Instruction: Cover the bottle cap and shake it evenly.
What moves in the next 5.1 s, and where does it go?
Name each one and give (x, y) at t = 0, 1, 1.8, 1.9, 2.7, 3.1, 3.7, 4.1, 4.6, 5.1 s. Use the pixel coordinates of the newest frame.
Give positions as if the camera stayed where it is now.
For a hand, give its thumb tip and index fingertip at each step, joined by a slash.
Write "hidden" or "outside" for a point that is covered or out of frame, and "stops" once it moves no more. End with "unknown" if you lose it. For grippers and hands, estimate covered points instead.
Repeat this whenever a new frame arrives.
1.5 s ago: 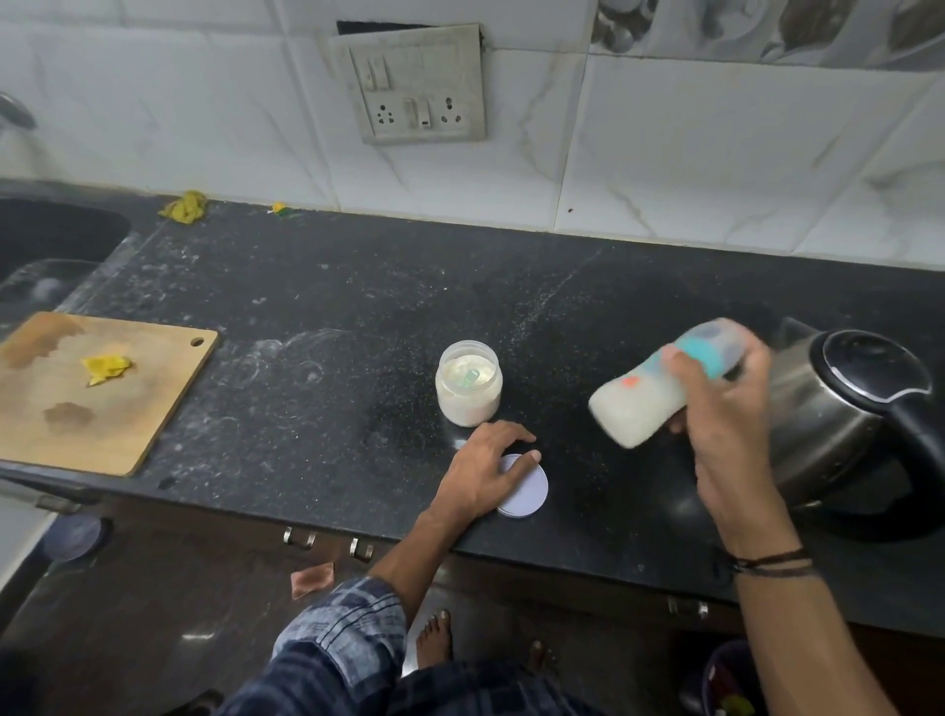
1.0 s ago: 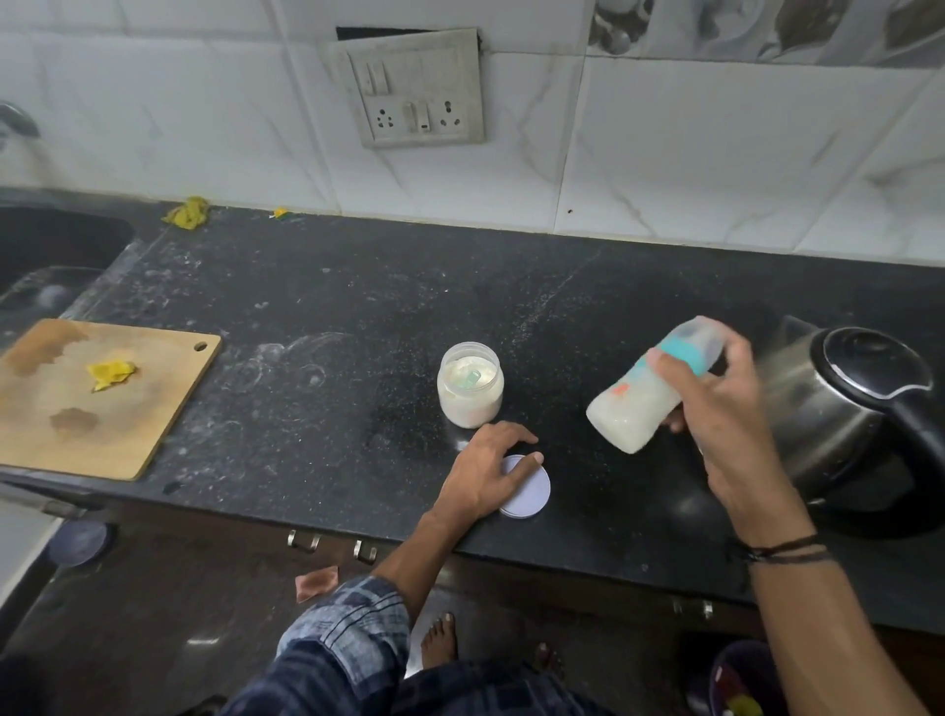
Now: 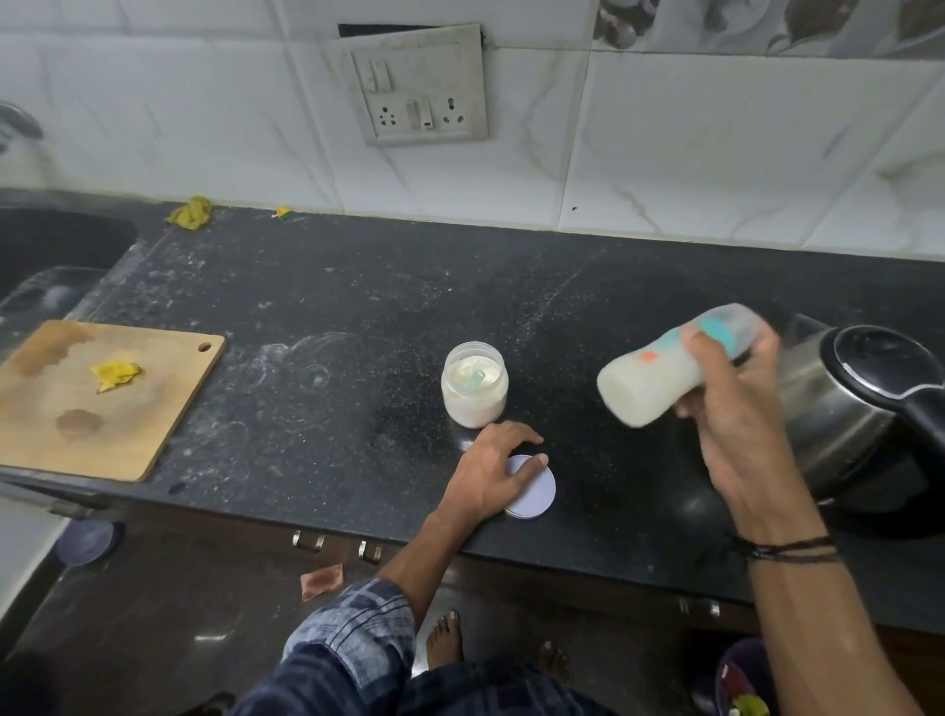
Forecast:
baby bottle with teal collar and clear cap: (678, 365) (673, 376) (650, 393) (666, 382) (654, 384) (703, 354) (711, 352) (674, 367) (692, 358) (742, 338)
right hand: (679, 331)/(714, 310) (671, 336)/(723, 301) (655, 343)/(691, 308) (663, 335)/(707, 304) (659, 335)/(696, 308) (706, 311)/(750, 284) (727, 306)/(763, 292) (694, 311)/(734, 286) (713, 302)/(752, 285) (766, 298)/(803, 297)

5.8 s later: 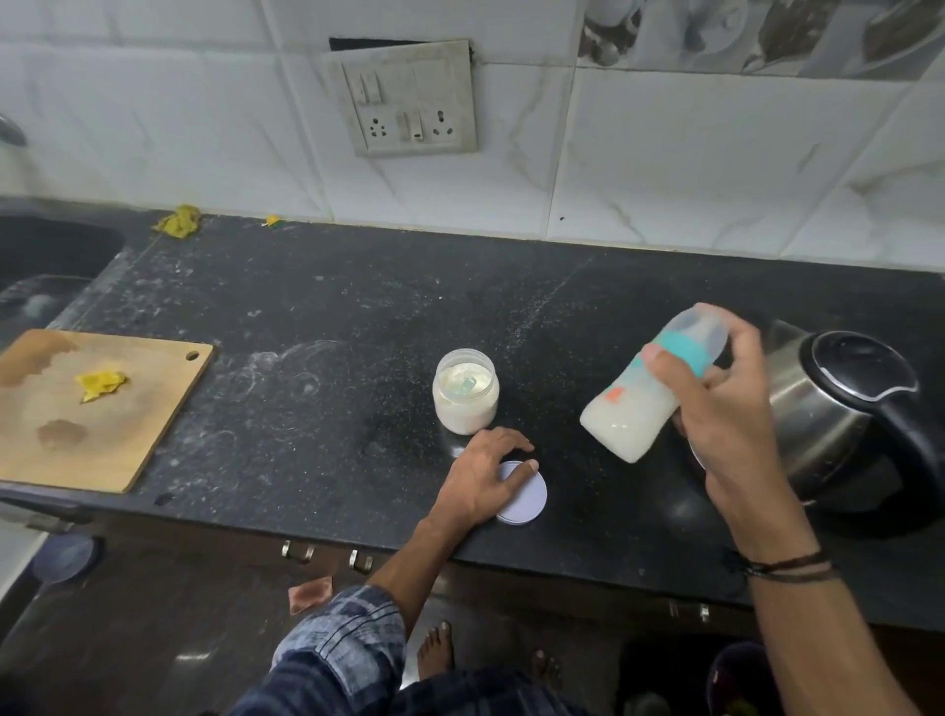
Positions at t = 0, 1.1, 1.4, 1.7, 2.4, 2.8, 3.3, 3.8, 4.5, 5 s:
baby bottle with teal collar and clear cap: (653, 384) (671, 372) (662, 385) (661, 386) (688, 358) (705, 341) (678, 359) (657, 375) (699, 348) (675, 366)
right hand: (659, 340)/(701, 306) (687, 325)/(736, 298) (677, 336)/(723, 304) (670, 336)/(719, 300) (689, 317)/(741, 279) (708, 305)/(755, 276) (682, 313)/(728, 282) (659, 330)/(701, 292) (706, 307)/(756, 285) (678, 321)/(719, 287)

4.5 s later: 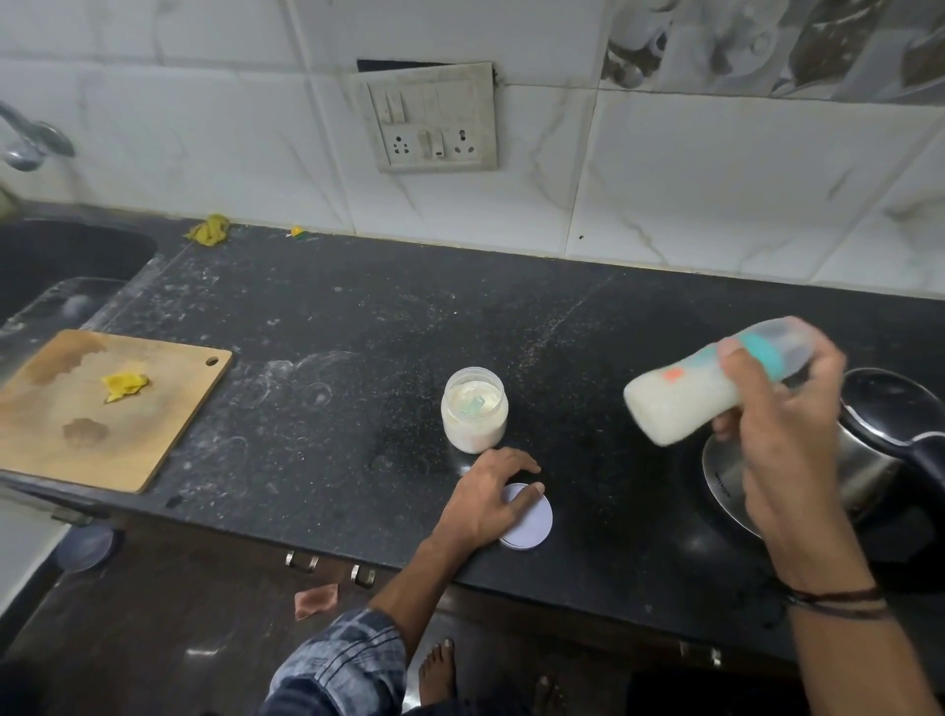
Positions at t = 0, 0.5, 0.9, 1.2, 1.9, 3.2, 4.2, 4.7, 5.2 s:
baby bottle with teal collar and clear cap: (713, 381) (687, 400) (738, 373) (728, 377) (684, 403) (735, 370) (710, 379) (728, 355) (701, 372)
right hand: (721, 339)/(776, 318) (691, 353)/(736, 318) (744, 334)/(800, 314) (730, 337)/(782, 314) (684, 354)/(732, 320) (747, 328)/(793, 308) (706, 347)/(763, 312) (729, 315)/(783, 284) (713, 325)/(757, 291)

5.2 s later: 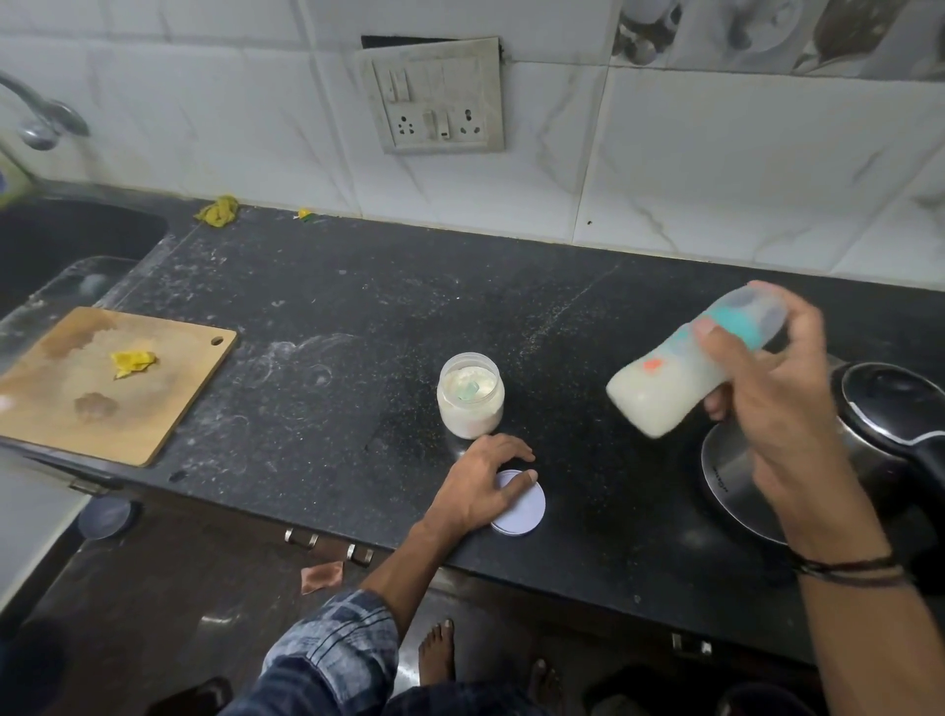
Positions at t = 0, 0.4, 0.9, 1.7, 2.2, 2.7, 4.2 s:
baby bottle with teal collar and clear cap: (694, 362) (757, 337) (754, 353) (719, 373) (679, 399) (746, 365) (688, 408)
right hand: (707, 313)/(757, 278) (769, 290)/(812, 284) (764, 308)/(819, 290) (724, 326)/(773, 294) (686, 353)/(730, 316) (731, 335)/(812, 304) (697, 354)/(746, 324)

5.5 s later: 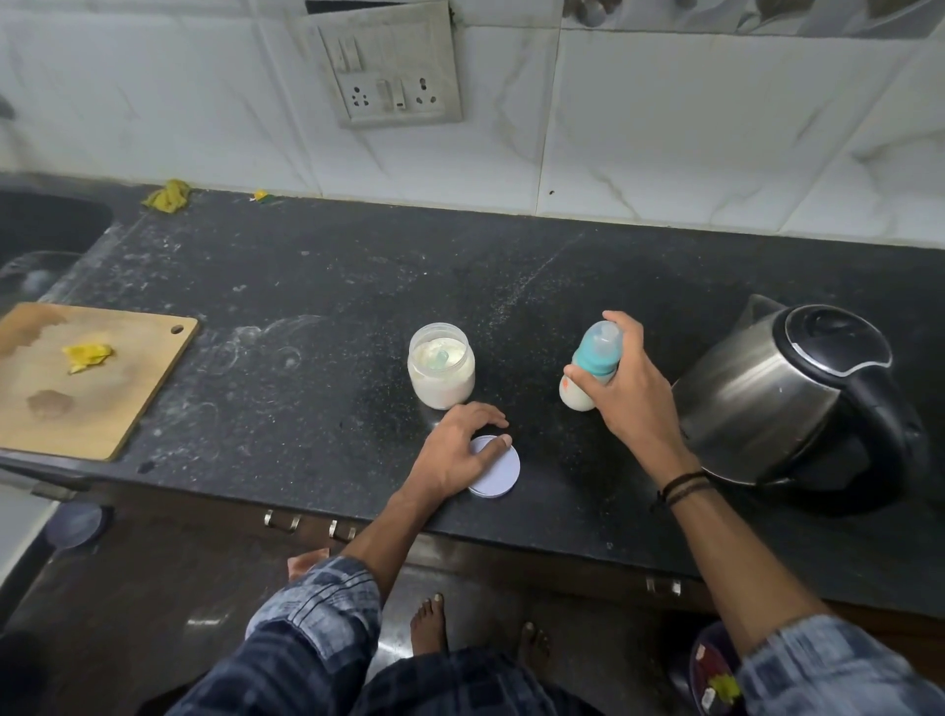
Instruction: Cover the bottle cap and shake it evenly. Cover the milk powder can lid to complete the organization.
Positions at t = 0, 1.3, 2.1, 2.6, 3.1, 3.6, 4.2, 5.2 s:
baby bottle with teal collar and clear cap: (591, 366) (572, 370) stops
round lavender lid: (492, 466) (483, 465) (496, 352) (446, 335) (438, 346) stops
left hand: (506, 436)/(506, 427) (413, 423)/(403, 393) (449, 406)/(408, 339) (458, 395)/(425, 339) (453, 388)/(427, 338) stops
right hand: (568, 373)/(607, 319) (466, 497)/(497, 421) (484, 381)/(493, 297) (440, 371)/(436, 289) (431, 374)/(431, 310) (407, 371)/(441, 308) (411, 366)/(436, 305) (410, 365)/(428, 311)

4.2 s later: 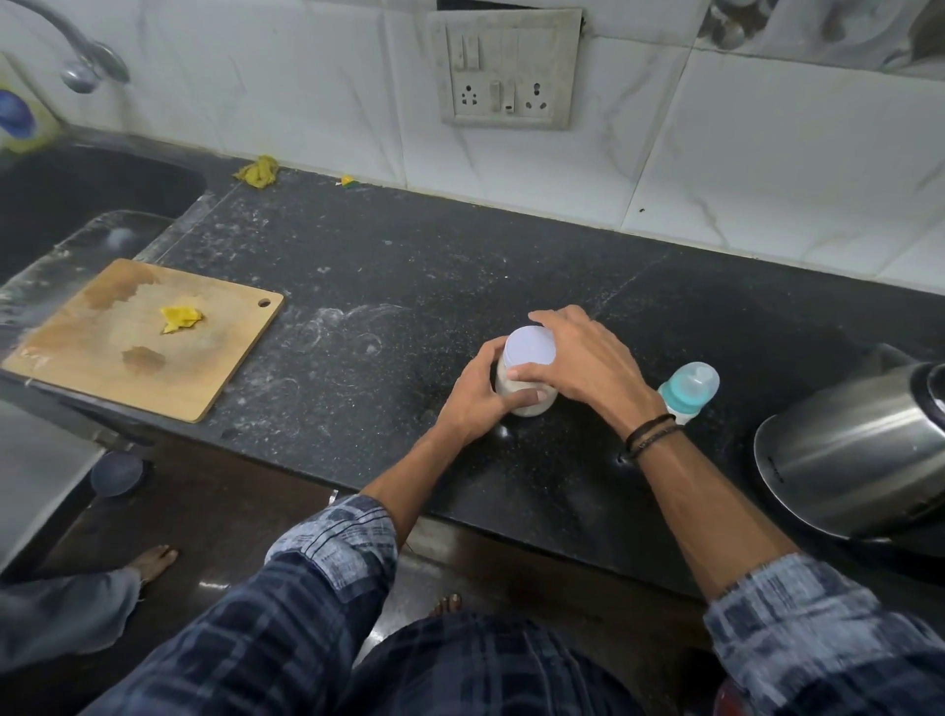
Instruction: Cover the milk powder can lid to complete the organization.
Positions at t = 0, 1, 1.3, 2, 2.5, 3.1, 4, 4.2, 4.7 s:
left hand: (543, 393)/(517, 343) (542, 396)/(516, 344) (545, 396)/(518, 341) (545, 394)/(526, 337) (551, 398)/(542, 339) (552, 408)/(532, 337) (550, 403)/(538, 337) (546, 402)/(537, 344) (543, 403)/(536, 350)
right hand: (507, 370)/(534, 312) (507, 369)/(526, 317) (500, 366)/(537, 319) (492, 370)/(546, 331) (498, 373)/(533, 316) (496, 352)/(550, 337) (500, 342)/(549, 324) (502, 355)/(521, 334) (495, 359)/(530, 334)

